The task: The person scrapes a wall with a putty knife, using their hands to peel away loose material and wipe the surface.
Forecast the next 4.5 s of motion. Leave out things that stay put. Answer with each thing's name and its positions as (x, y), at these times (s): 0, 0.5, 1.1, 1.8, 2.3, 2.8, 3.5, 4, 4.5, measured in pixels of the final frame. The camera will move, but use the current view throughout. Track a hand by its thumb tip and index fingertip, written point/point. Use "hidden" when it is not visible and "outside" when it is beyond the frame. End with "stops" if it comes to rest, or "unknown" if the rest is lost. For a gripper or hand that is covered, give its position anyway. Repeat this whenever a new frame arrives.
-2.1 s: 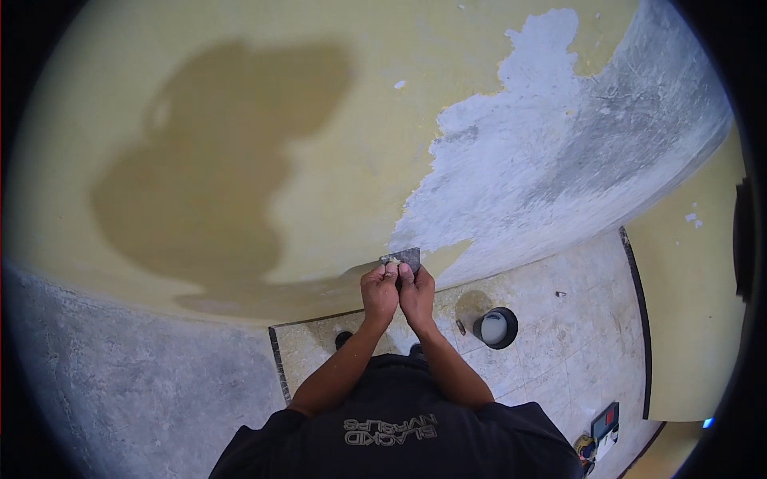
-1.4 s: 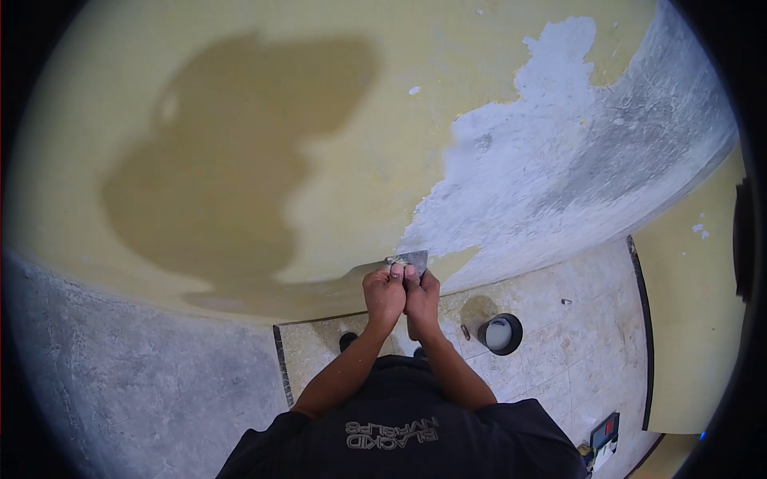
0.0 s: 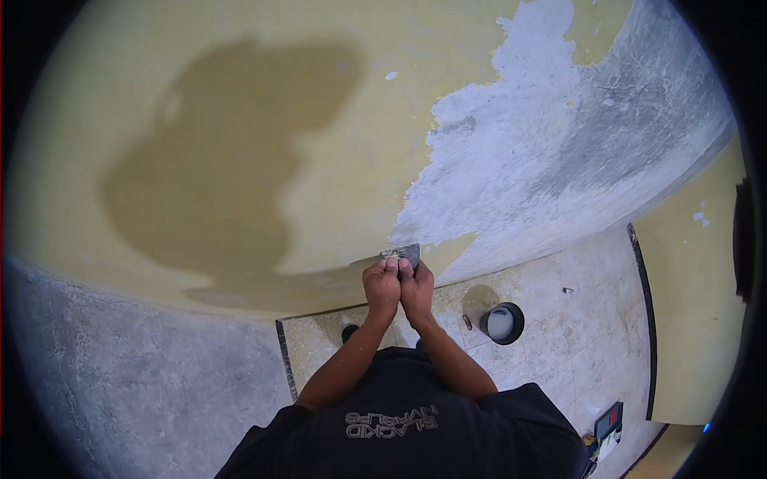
metal putty knife with wooden handle: (403, 260) (400, 259) (404, 252) (417, 265) (410, 261) (410, 251) (428, 256) (426, 253) (417, 255)
left hand: (392, 259)/(399, 267) (391, 255)/(394, 267) (397, 254)/(403, 264) (409, 264)/(419, 277) (402, 259)/(400, 271) (402, 250)/(401, 264) (391, 275)/(389, 266) (388, 279)/(384, 261) (385, 281)/(382, 263)
right hand: (405, 259)/(397, 268) (401, 257)/(390, 264) (407, 252)/(401, 260) (421, 262)/(413, 275) (409, 259)/(402, 268) (410, 250)/(404, 259) (427, 256)/(439, 260) (422, 254)/(434, 255) (416, 258)/(427, 260)

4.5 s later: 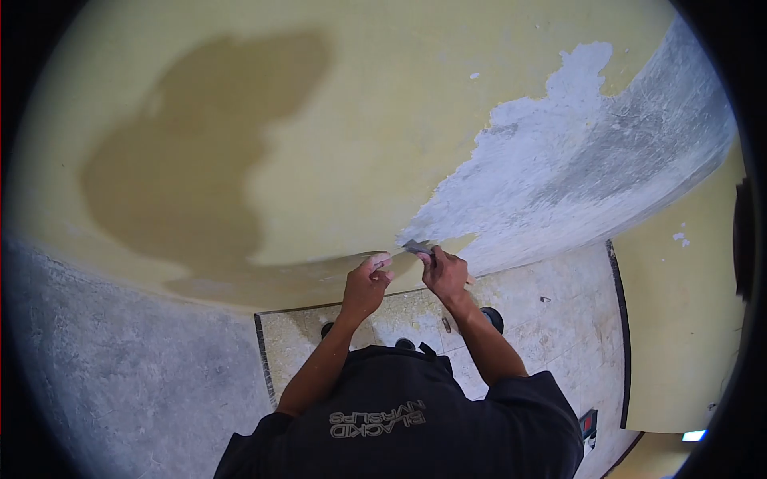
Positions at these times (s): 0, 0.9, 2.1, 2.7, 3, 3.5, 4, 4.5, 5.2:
metal putty knife with wooden handle: (422, 250) (404, 253) (408, 258) (403, 251) (429, 245) (454, 302) (448, 311) (427, 256) (413, 257)
left hand: (389, 275)/(386, 256) (402, 289)/(400, 274) (395, 265)/(393, 260) (388, 258)/(386, 254) (405, 276)/(407, 260) (419, 267)/(405, 238) (441, 313)/(438, 292) (373, 321)/(371, 309) (382, 323)/(382, 310)
right hand: (421, 253)/(431, 256) (401, 252)/(409, 253) (407, 256)/(401, 267) (403, 251)/(398, 263) (429, 240)/(421, 249) (458, 309)/(458, 307) (458, 320)/(456, 315) (422, 259)/(433, 264) (409, 259)/(421, 266)

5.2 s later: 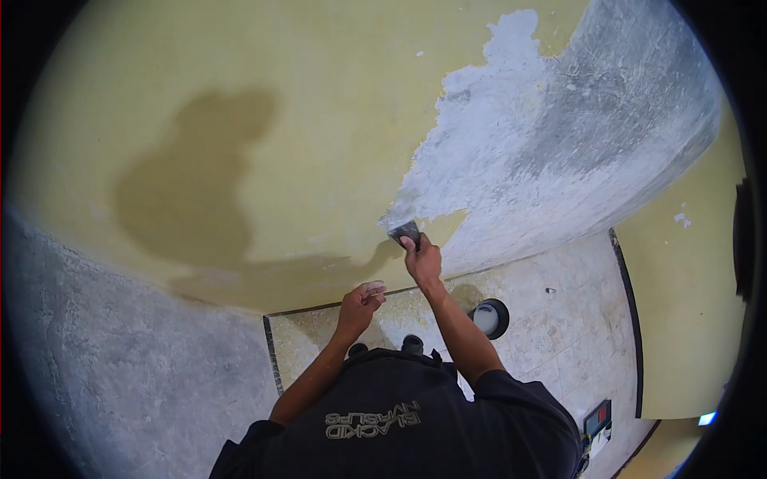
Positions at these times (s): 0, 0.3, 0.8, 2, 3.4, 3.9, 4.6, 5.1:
metal putty knife with wooden handle: (407, 236) (414, 239) (406, 231) (395, 229) (400, 222) (397, 222) (400, 219) (398, 215)
left hand: (381, 299)/(381, 287) (379, 301)/(377, 288) (390, 300)/(389, 288) (377, 294)/(373, 278) (389, 256)/(390, 245) (389, 229)/(395, 237) (388, 227)/(393, 237) (389, 223)/(391, 233)
right hand: (404, 237)/(416, 244) (410, 237)/(420, 244) (404, 230)/(404, 234) (393, 227)/(390, 235) (400, 220)/(395, 230) (397, 221)/(394, 231) (397, 217)/(392, 226) (397, 214)/(390, 222)

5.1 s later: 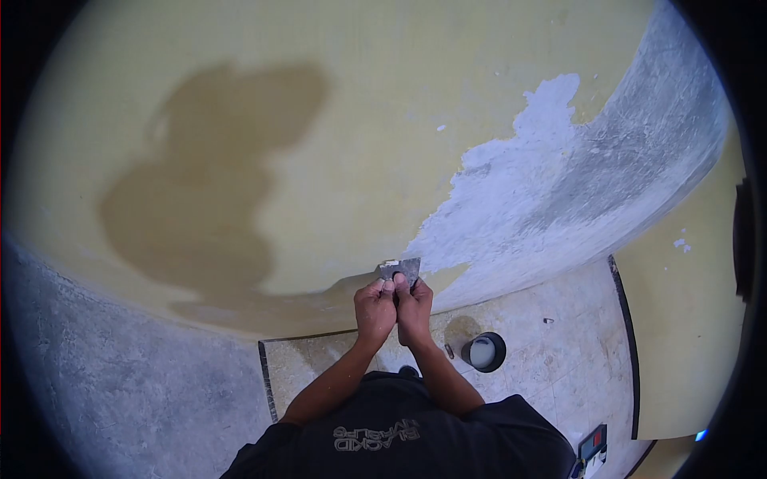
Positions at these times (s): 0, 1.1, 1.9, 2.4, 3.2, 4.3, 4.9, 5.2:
metal putty knife with wooden handle: (400, 273) (409, 271) (402, 264) (422, 276) (477, 354) (591, 130) (587, 161) (584, 161)
left hand: (390, 280)/(392, 289) (398, 301)/(408, 297) (391, 269)/(399, 280) (409, 288)/(415, 286) (443, 326)/(454, 322) (584, 78)/(627, 40) (567, 77)/(631, 56) (565, 69)/(641, 55)
right hand: (399, 274)/(392, 281) (413, 272)/(404, 281) (407, 265)/(399, 275) (428, 278)/(422, 279) (481, 356)/(471, 364) (595, 119)/(581, 153) (590, 146)/(579, 180) (588, 142)/(576, 175)

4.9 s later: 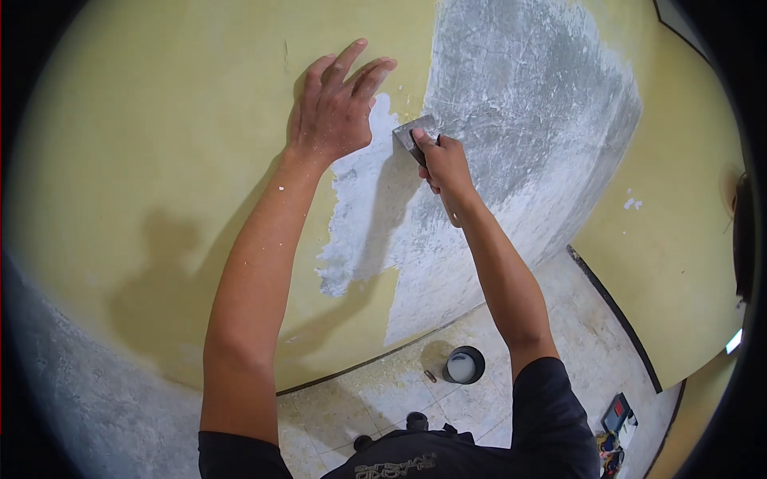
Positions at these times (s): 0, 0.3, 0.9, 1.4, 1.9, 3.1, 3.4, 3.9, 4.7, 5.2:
metal putty knife with wooden handle: (421, 143) (418, 144) (425, 139) (424, 139) (425, 137) (431, 126) (440, 133) (437, 126) (440, 119) (435, 117)
left hand: (363, 98)/(390, 65) (361, 94)/(396, 60) (364, 95)/(398, 61) (363, 98)/(408, 63) (365, 97)/(406, 64) (371, 96)/(417, 66) (370, 97)/(411, 63) unknown
right hand: (417, 132)/(422, 158) (414, 130)/(417, 155) (421, 130)/(430, 159) (419, 128)/(428, 154) (422, 129)/(429, 153) (429, 118)/(439, 144) (435, 127)/(447, 145) (434, 121)/(448, 138) (438, 114)/(451, 127) (436, 114)/(448, 129)

